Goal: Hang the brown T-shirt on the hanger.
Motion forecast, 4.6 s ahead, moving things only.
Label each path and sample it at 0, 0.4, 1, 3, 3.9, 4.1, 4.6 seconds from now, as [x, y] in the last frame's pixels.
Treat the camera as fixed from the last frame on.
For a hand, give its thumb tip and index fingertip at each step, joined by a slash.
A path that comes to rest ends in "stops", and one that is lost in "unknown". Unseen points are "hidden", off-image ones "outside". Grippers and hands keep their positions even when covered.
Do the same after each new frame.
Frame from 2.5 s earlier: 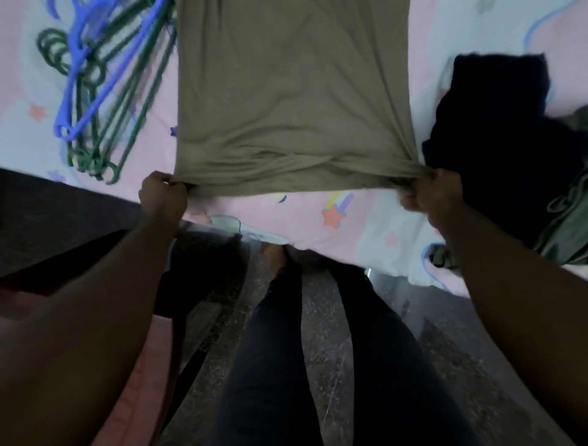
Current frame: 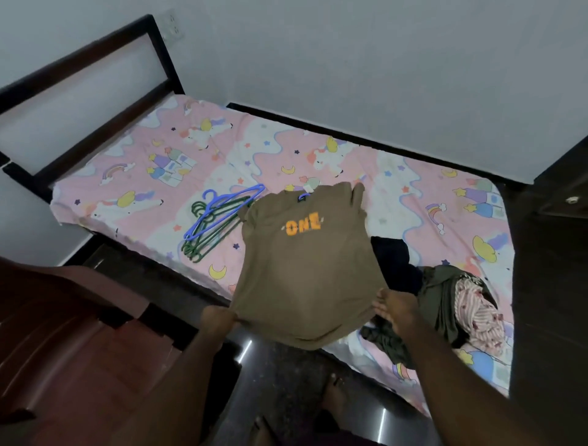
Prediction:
brown T-shirt with orange print: [306, 262] [296, 257] [271, 189] [269, 281] [285, 245] [285, 235] [285, 250]
blue plastic hanger: [304, 196] [300, 208] [284, 260] [269, 220] [280, 206] stops
right hand: [378, 294]/[376, 298] [364, 227]/[360, 227] [441, 98]/[482, 9] [362, 298]/[362, 301] [318, 239]/[318, 242] [302, 226]/[306, 226] [298, 215]/[302, 214]

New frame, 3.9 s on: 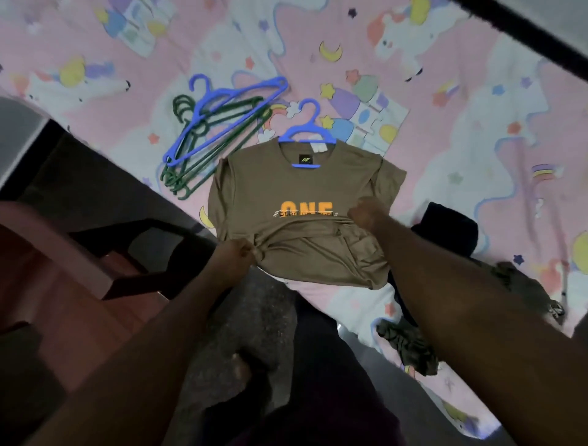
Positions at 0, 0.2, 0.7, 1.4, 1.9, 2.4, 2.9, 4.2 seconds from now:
brown T-shirt with orange print: [305, 219] [307, 209] [304, 213] [247, 245] hidden hidden hidden hidden
blue plastic hanger: [307, 136] [307, 136] [307, 136] [160, 135] hidden hidden hidden hidden
left hand: [251, 252]/[251, 257] [275, 230]/[270, 240] [277, 243]/[274, 250] [72, 231]/[22, 182] unknown
right hand: [355, 209]/[353, 208] [335, 177]/[341, 173] [332, 149]/[338, 146] [263, 132]/[253, 125] unknown

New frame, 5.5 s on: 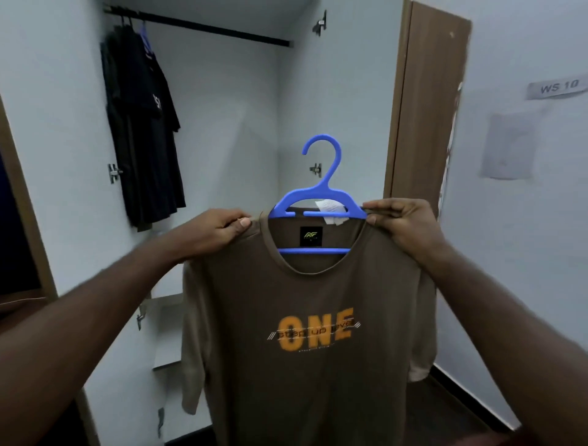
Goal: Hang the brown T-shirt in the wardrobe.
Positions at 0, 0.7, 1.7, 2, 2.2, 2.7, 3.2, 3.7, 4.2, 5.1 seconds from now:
brown T-shirt with orange print: [311, 345] [250, 241] [216, 184] [209, 175] [206, 173] [206, 172] [204, 164] [180, 135] [144, 104] [150, 109]
blue plastic hanger: [318, 208] [249, 169] [214, 133] [207, 131] [200, 135] [191, 125] [188, 107] [176, 75] [155, 42] [151, 43]
left hand: [248, 219]/[255, 227] [206, 175]/[213, 177] [190, 138]/[192, 140] [186, 136]/[188, 138] [182, 139]/[183, 141] [181, 131]/[181, 135] [183, 115]/[182, 118] [163, 89]/[163, 73] [138, 34]/[136, 22] [143, 49]/[144, 43]
right hand: [369, 220]/[365, 203] [291, 180]/[285, 185] [241, 135]/[237, 134] [228, 123]/[232, 132] [228, 115]/[225, 121] [223, 133]/[222, 136] [220, 123]/[220, 124] [203, 100]/[201, 103] [182, 77]/[179, 78] [171, 68]/[170, 64]

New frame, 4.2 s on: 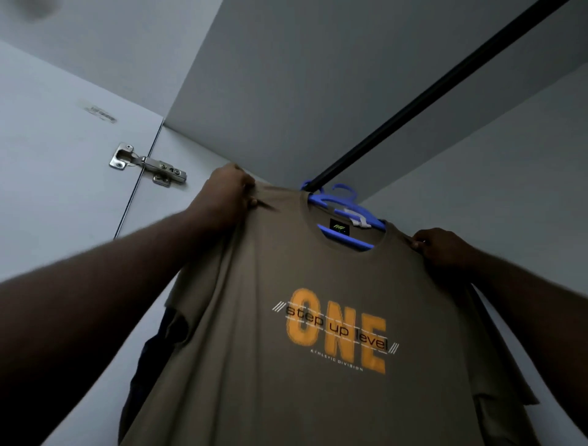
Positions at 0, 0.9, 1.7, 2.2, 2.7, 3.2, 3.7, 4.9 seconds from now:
brown T-shirt with orange print: [317, 340] [324, 351] [303, 420] outside outside outside outside [342, 441]
blue plastic hanger: [344, 210] [327, 212] [321, 204] stops
left hand: [252, 202]/[248, 186] [226, 215]/[220, 201] [151, 177]/[133, 187] [165, 374]/[170, 318] [280, 368]/[236, 326] [131, 379]/[162, 367] [174, 387]/[183, 394] [416, 408]/[406, 349]
right hand: [413, 242]/[411, 248] [377, 235]/[378, 230] [207, 161]/[188, 237] [270, 240]/[262, 239] [272, 198]/[243, 165] [338, 280]/[314, 284] [293, 305]/[288, 313] [484, 364]/[496, 352]

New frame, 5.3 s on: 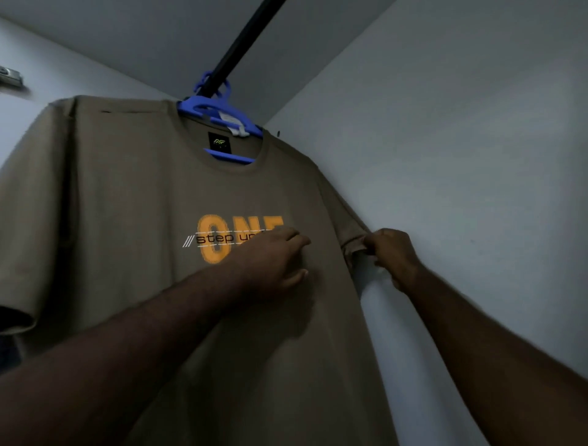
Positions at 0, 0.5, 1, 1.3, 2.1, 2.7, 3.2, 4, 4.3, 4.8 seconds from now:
brown T-shirt with orange print: [221, 294] [218, 283] [225, 278] [234, 274] [247, 303] [246, 347] [261, 338] [252, 373] [262, 366] [250, 371]
left hand: [310, 267]/[314, 233] [313, 266]/[317, 236] [328, 252]/[335, 222] [342, 179]/[335, 210] [280, 173]/[291, 174] [200, 315]/[202, 311] outside outside outside outside
right hand: [363, 244]/[366, 250] [358, 227]/[363, 228] [371, 178]/[380, 159] [367, 174]/[388, 135] [378, 245]/[362, 231] [357, 344]/[359, 335] [370, 403]/[370, 392] outside outside outside

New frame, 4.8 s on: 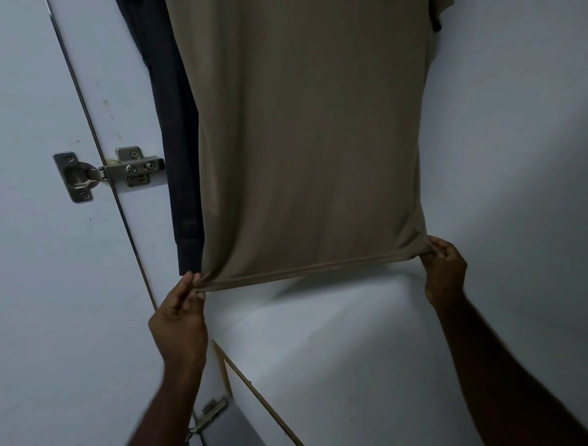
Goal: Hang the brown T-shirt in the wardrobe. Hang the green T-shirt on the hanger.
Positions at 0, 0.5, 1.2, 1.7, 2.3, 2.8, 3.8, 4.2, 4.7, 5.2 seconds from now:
brown T-shirt with orange print: [308, 110] [310, 130] [308, 139] [315, 152] [312, 194] [312, 194] hidden hidden hidden hidden
left hand: [202, 291]/[187, 272] [180, 306]/[172, 298] [168, 307]/[184, 286] [186, 309]/[193, 294] [238, 355]/[246, 354] outside unknown
right hand: [418, 252]/[426, 240] [428, 270]/[432, 267] [450, 259]/[441, 245] [441, 259]/[437, 253] [394, 344]/[415, 344] outside unknown

